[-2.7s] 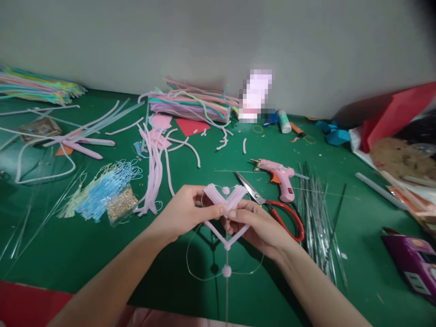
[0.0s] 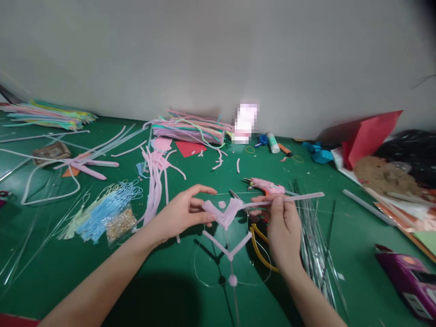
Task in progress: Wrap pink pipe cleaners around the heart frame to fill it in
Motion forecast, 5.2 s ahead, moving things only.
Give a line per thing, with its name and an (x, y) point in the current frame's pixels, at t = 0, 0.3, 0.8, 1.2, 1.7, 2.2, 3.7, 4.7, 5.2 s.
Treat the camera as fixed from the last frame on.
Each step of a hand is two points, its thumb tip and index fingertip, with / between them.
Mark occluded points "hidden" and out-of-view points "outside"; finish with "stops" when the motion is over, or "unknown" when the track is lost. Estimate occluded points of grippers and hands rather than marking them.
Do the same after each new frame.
wire heart frame with pink wrapping: (229, 243) (230, 248) (232, 248) (227, 246) (224, 247) (224, 246) (219, 242) (219, 244) (219, 246)
pink pipe cleaner: (281, 200) (266, 201) (246, 208) (244, 209) (237, 212) (237, 211) (230, 211) (230, 214) (230, 215)
left hand: (217, 218)/(216, 198) (223, 219)/(222, 200) (226, 218)/(222, 199) (222, 216)/(226, 216) (223, 220)/(224, 219) (223, 218)/(223, 216) (204, 195)/(219, 206) (220, 210)/(215, 199) (218, 209)/(214, 200)
right hand: (275, 196)/(264, 200) (265, 195)/(259, 199) (248, 203)/(245, 204) (237, 210)/(228, 207) (255, 198)/(250, 193) (255, 198)/(250, 200) (246, 209)/(245, 209) (250, 207)/(245, 206) (250, 208)/(245, 206)

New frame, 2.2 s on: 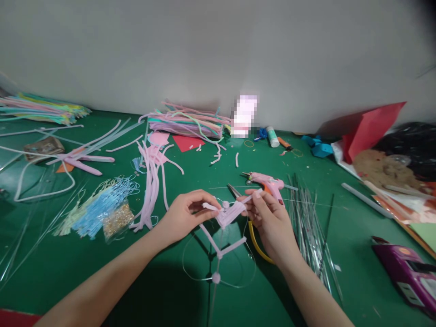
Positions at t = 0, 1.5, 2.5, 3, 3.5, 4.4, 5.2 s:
wire heart frame with pink wrapping: (221, 241) (216, 237) (217, 239) (216, 240) (214, 240) (212, 240) (210, 243)
pink pipe cleaner: (234, 205) (226, 205) (227, 208) (227, 209) (230, 210) (245, 216) (245, 219)
left hand: (220, 212)/(220, 211) (201, 189)/(217, 200) (217, 205)/(213, 194) (216, 203)/(212, 195) (215, 203)/(211, 195) (212, 201)/(212, 201) (212, 202)/(211, 195)
right hand: (253, 193)/(248, 194) (244, 203)/(242, 203) (248, 201)/(243, 200) (248, 202)/(243, 200) (252, 200)/(246, 200) (282, 193)/(269, 193) (282, 191)/(269, 191)

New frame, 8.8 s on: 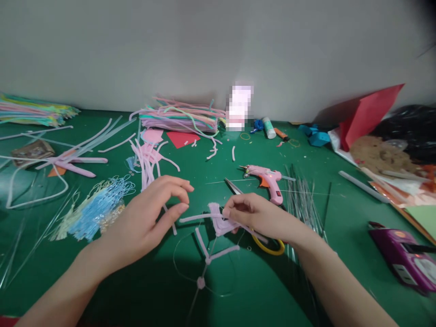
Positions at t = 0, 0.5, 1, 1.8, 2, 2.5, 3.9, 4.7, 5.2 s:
wire heart frame with pink wrapping: (213, 247) (214, 244) (208, 249) (210, 257) (209, 256) (209, 256) (209, 256) (207, 254) (209, 258)
pink pipe cleaner: (217, 215) (212, 214) (206, 216) (204, 221) (205, 221) (209, 221) (215, 228) (220, 231) (226, 232)
left hand: (183, 207)/(187, 207) (203, 218)/(207, 216) (199, 217)/(202, 217) (214, 228)/(212, 216) (216, 226)/(212, 219) (215, 225)/(212, 218) (216, 225)/(211, 219) (211, 223)/(210, 207) (215, 228)/(216, 215)
right hand: (223, 213)/(226, 221) (220, 210)/(217, 207) (223, 218)/(218, 220) (237, 225)/(216, 223) (242, 226)/(220, 225) (240, 225)/(223, 224) (237, 247)/(229, 252) (240, 236)/(235, 240) (239, 217)/(230, 219)

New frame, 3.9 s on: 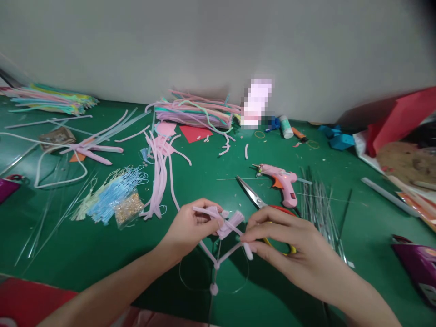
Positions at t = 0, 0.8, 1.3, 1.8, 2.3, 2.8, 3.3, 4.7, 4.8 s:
pink pipe cleaner: (227, 223) (232, 227) (239, 228) (240, 231) (242, 235) (242, 236) (240, 232) (231, 225) (232, 228)
left hand: (228, 220)/(222, 214) (223, 218)/(221, 202) (227, 223)/(227, 210) (224, 221)/(223, 208) (225, 221)/(220, 204) (223, 223)/(219, 208) (224, 218)/(222, 211) (223, 209)/(221, 209) (223, 211)/(222, 210)
right hand: (251, 244)/(242, 248) (254, 234)/(248, 236) (255, 214)/(245, 215) (266, 223)/(246, 217) (249, 216)/(229, 207) (233, 218)/(231, 212) (226, 217)/(232, 221) (229, 210)/(221, 214) (236, 202)/(226, 197)

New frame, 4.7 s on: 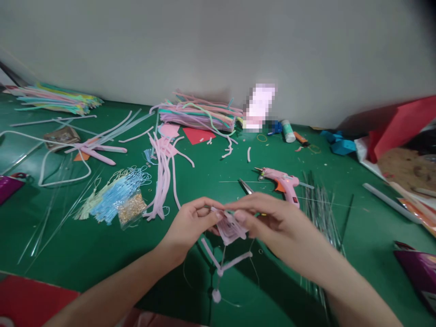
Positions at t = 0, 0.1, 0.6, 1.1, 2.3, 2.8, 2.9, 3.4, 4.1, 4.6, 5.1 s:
wire heart frame with pink wrapping: (223, 256) (224, 259) (228, 272) (225, 260) (222, 250) (221, 252) (221, 252) (221, 253) stops
pink pipe cleaner: (236, 227) (236, 230) (238, 233) (233, 220) (226, 212) (223, 204) (223, 205) (223, 210) (223, 212) (230, 207) (227, 219)
left hand: (227, 212)/(225, 211) (228, 213)/(226, 212) (233, 220)/(231, 221) (229, 214)/(228, 213) (228, 216)/(219, 213) (226, 223)/(223, 226) (227, 224)/(224, 226) (212, 211)/(213, 209) (215, 216)/(218, 219) (215, 227)/(226, 235) (222, 237)/(231, 245)
right hand: (234, 213)/(225, 217) (241, 204)/(230, 200) (235, 214)/(226, 219) (246, 201)/(243, 196) (233, 223)/(228, 217) (226, 224)/(228, 229) (225, 225)/(227, 230) (228, 224)/(227, 225) (235, 216)/(228, 231) (232, 221)/(234, 231) (229, 226)/(227, 232)

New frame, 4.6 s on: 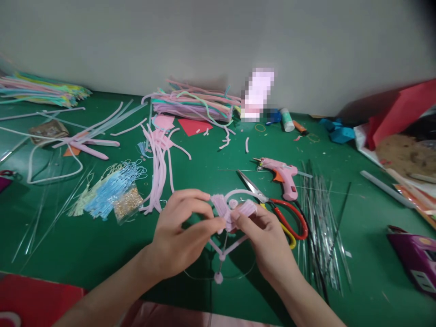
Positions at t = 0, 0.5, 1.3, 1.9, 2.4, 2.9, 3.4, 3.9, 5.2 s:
wire heart frame with pink wrapping: (224, 243) (223, 244) (220, 249) (216, 244) (215, 246) (217, 250) (218, 251) (215, 249) (218, 245)
pink pipe cleaner: (228, 198) (225, 211) (228, 227) (234, 219) (233, 214) (233, 216) (233, 218) (230, 217) (229, 215)
left hand: (213, 219)/(224, 227) (220, 228)/(230, 236) (225, 219)/(223, 202) (229, 218)/(221, 215) (230, 218)/(217, 218) (231, 227)/(224, 223) (232, 225)/(223, 223) (230, 219)/(223, 221) (230, 212)/(220, 217)
right hand: (230, 212)/(232, 222) (227, 217)/(225, 223) (236, 208)/(224, 224) (241, 227)/(244, 221) (246, 207)/(245, 211) (236, 212)/(233, 213) (240, 203)/(237, 206) (230, 213)/(233, 207) (225, 216)/(226, 207)

